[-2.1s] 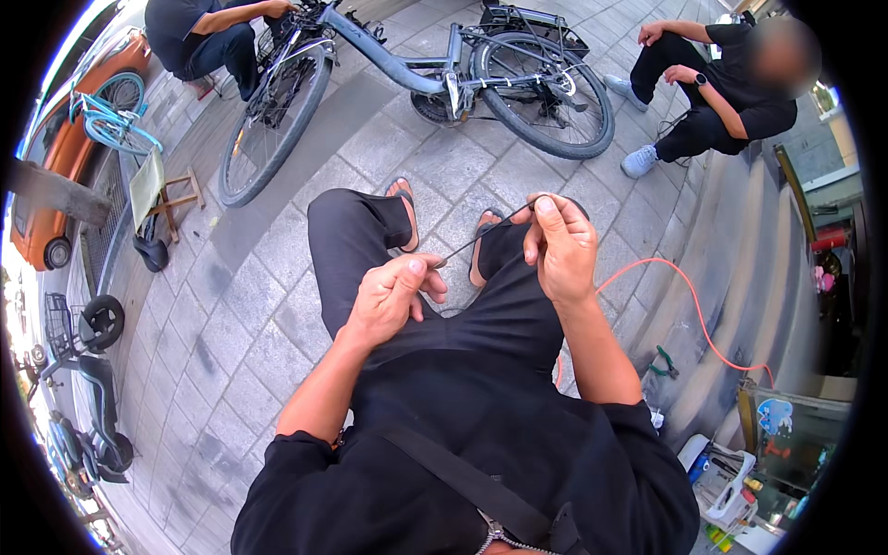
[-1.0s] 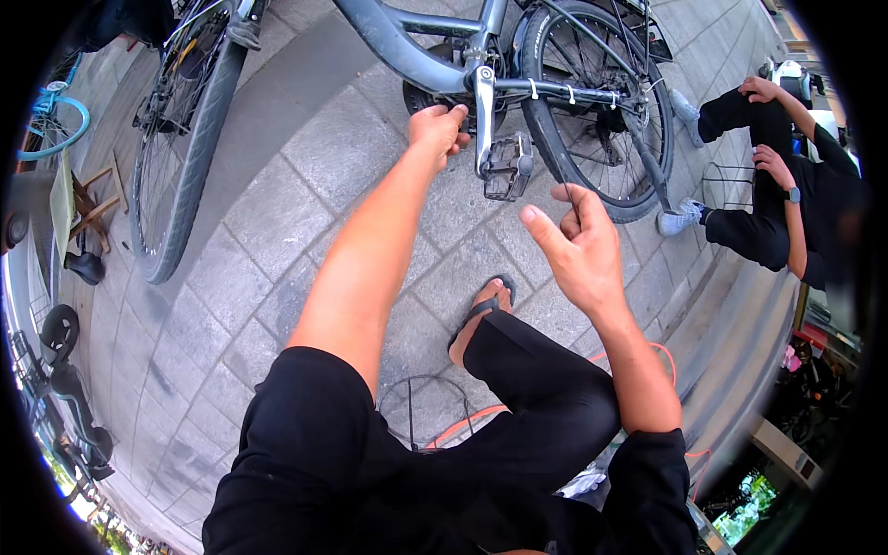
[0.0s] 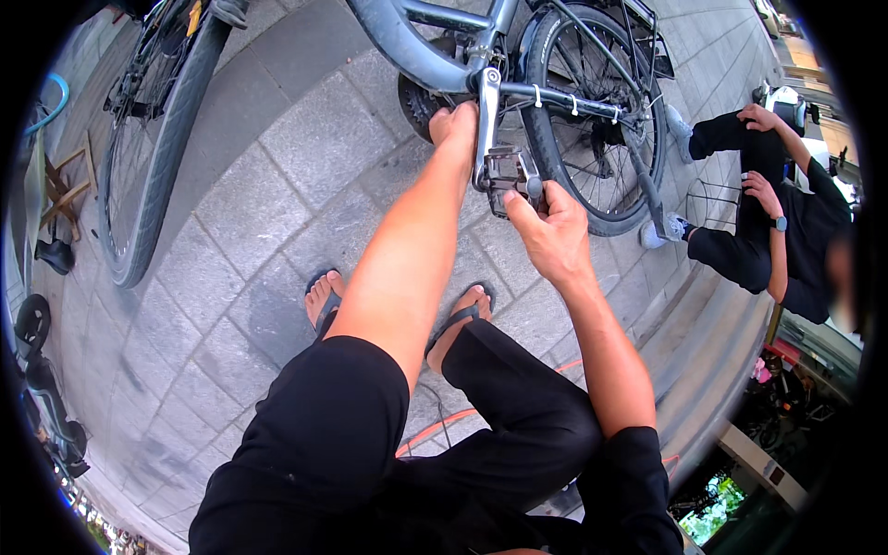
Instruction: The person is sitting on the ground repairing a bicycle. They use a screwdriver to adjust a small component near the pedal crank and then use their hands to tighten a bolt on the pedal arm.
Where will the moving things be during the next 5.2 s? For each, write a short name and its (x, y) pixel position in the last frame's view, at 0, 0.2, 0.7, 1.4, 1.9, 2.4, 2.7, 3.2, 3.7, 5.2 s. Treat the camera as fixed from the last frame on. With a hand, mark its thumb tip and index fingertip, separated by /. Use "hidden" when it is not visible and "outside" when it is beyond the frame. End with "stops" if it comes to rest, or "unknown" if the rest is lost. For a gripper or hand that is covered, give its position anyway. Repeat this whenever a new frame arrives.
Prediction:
black bicycle pedal with orange reflector: (511, 179) (509, 178) (517, 183) (493, 185) (480, 193) stops
right hand: (510, 197)/(529, 214) (509, 197)/(529, 215) (524, 191)/(531, 208) (528, 157)/(531, 137) (475, 132)/(486, 130) (458, 110)/(480, 114) (457, 108)/(479, 110) (482, 99)/(474, 108) (473, 98)/(475, 108) (473, 111)/(484, 107)

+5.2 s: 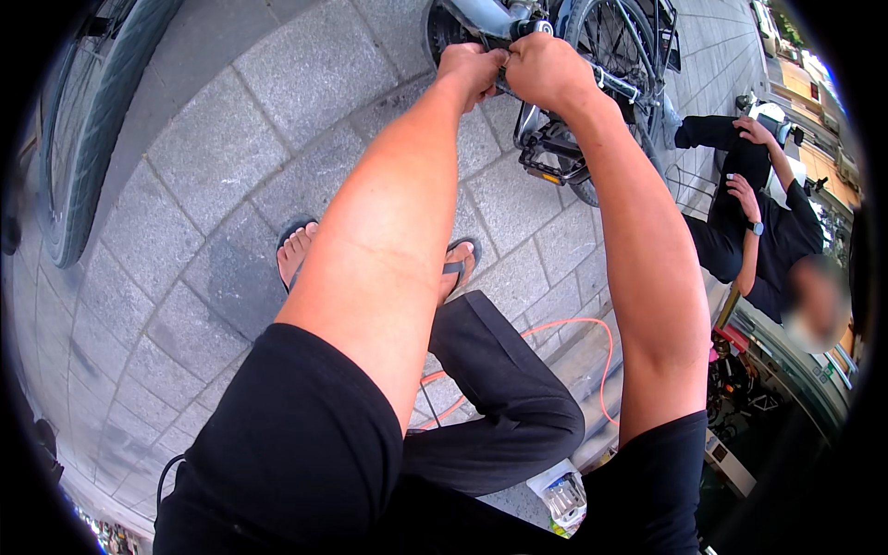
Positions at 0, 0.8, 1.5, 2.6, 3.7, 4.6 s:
right hand: (513, 60)/(520, 59) (519, 58)/(520, 57) (526, 56)/(520, 53) (520, 60)/(527, 59) (498, 75)/(513, 76) (498, 82)/(506, 76)

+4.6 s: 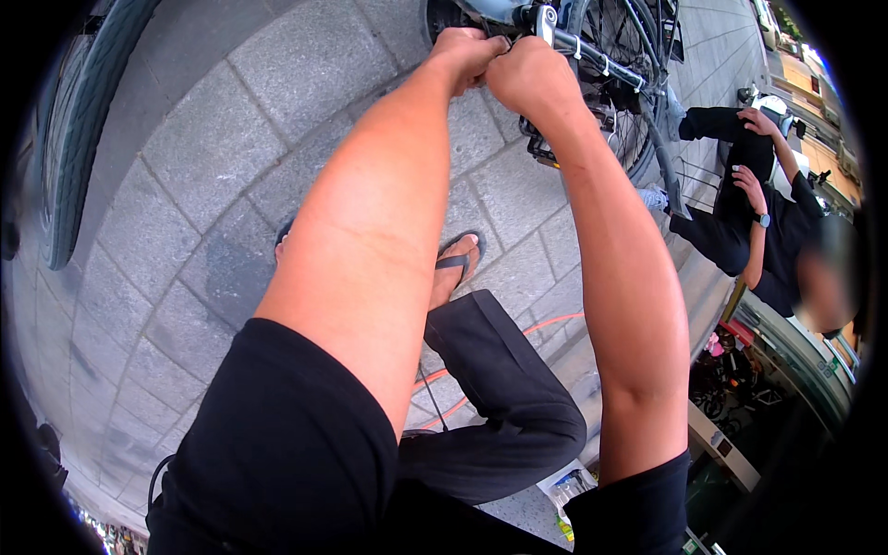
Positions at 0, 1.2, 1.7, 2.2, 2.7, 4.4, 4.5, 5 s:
thin metal wire hook tool: hidden hidden hidden (516, 43) hidden (554, 405) (547, 388) hidden
left hand: (509, 39)/(502, 52) (489, 33)/(488, 41) (505, 44)/(501, 51) (511, 46)/(503, 55) (534, 25)/(526, 31) (621, 370)/(604, 350) (626, 363)/(613, 346) (609, 315)/(597, 312)
right hand: (502, 69)/(511, 64) (471, 45)/(480, 52) (516, 54)/(532, 56) (545, 55)/(541, 55) (651, 153)/(642, 121) (543, 426)/(527, 431) (530, 408)/(511, 404) (554, 387)/(544, 393)

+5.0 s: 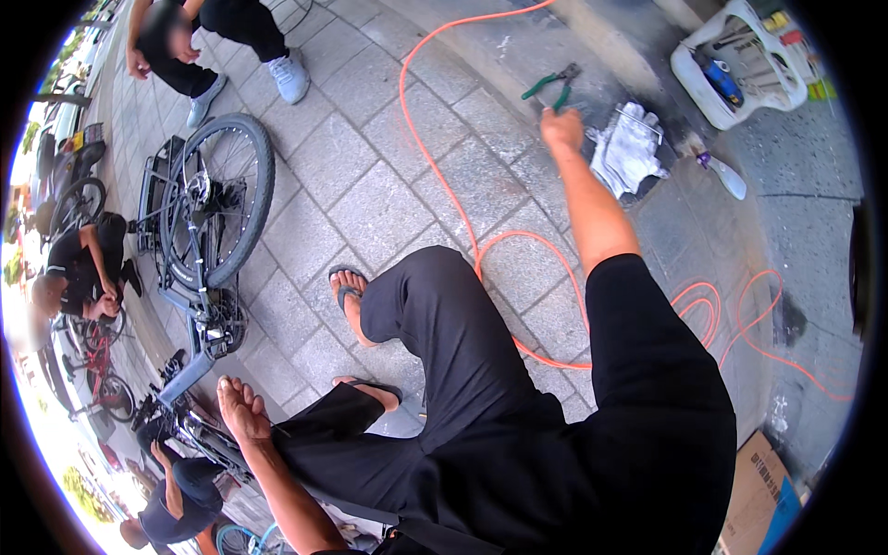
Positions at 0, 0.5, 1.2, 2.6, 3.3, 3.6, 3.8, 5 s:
thin metal wire hook tool: hidden hidden (228, 362) (247, 360) (268, 375) stops
green-handled pliers: (555, 86) (542, 88) (250, 330) (267, 329) (262, 330) (261, 328) (260, 325) (264, 320)
left hand: (223, 382)/(227, 379) (255, 375)/(258, 364) (227, 365)/(227, 353) (243, 351)/(251, 358) (242, 355)/(243, 342) stops
right hand: (546, 108)/(567, 114) (554, 100)/(554, 100) (290, 324)/(265, 326) (289, 307)/(278, 304) (281, 327)/(277, 313) (280, 325)/(270, 306) (279, 321)/(271, 305) (280, 316)/(274, 302)

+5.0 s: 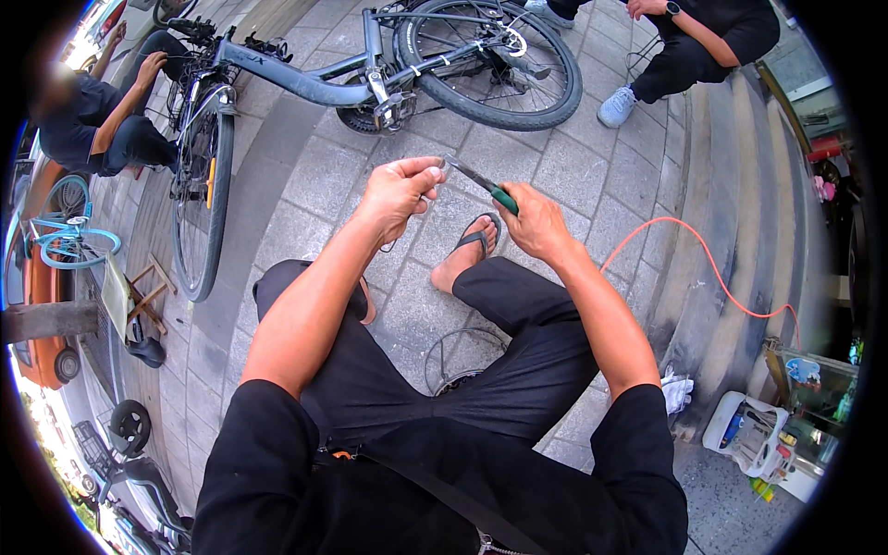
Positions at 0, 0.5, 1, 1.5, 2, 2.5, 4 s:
thin metal wire hook tool: (415, 205) (417, 205) (432, 179) (407, 209) (384, 239) (411, 233) (466, 214)
green-handled pliers: (488, 186) (485, 185) (478, 194) (466, 191) (448, 185) (506, 186) (696, 326)
left hand: (439, 172)/(440, 165) (440, 176)/(441, 169) (437, 177)/(435, 172) (441, 169)/(428, 178) (425, 161)/(409, 176) (429, 174)/(435, 169) (432, 169)/(441, 165)
right hand: (500, 203)/(503, 189) (508, 208)/(511, 185) (499, 222)/(501, 204) (498, 210)/(497, 190) (494, 187)/(491, 172) (512, 205)/(521, 208) (492, 228)/(475, 244)

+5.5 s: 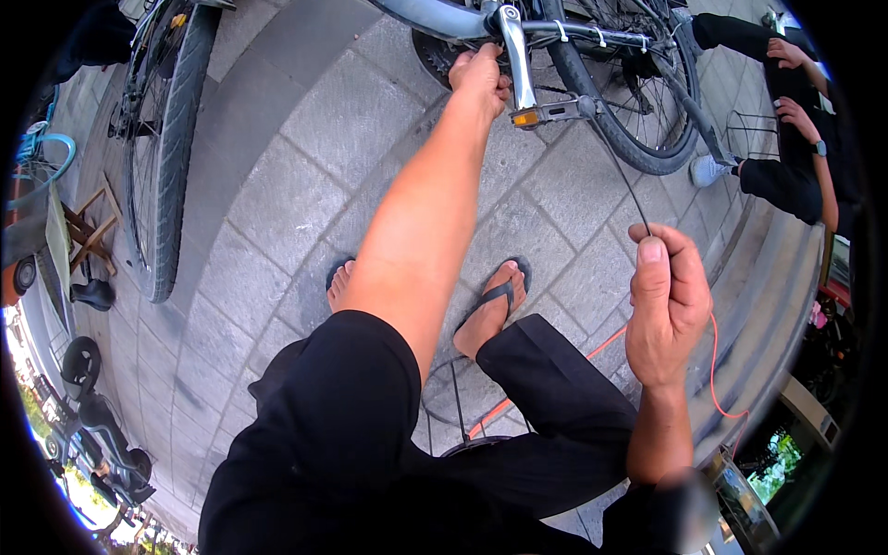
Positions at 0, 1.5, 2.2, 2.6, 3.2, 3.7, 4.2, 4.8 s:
thin metal wire hook tool: (623, 178) (618, 191) (469, 87) (482, 68) (480, 62) hidden hidden (492, 76)
left hand: (498, 47)/(489, 55) (497, 48)/(496, 57) (499, 48)/(490, 56) (499, 58)/(494, 62) (491, 63)/(494, 73) (488, 65)/(491, 78) (493, 69)/(492, 78) (504, 55)/(496, 62)
right hand: (649, 249)/(640, 234) (634, 245)/(627, 226) (478, 117)/(476, 117) (466, 93)/(481, 93) (464, 69)/(492, 69) (435, 85)/(457, 78) (452, 50)/(455, 58) (486, 93)/(483, 90)

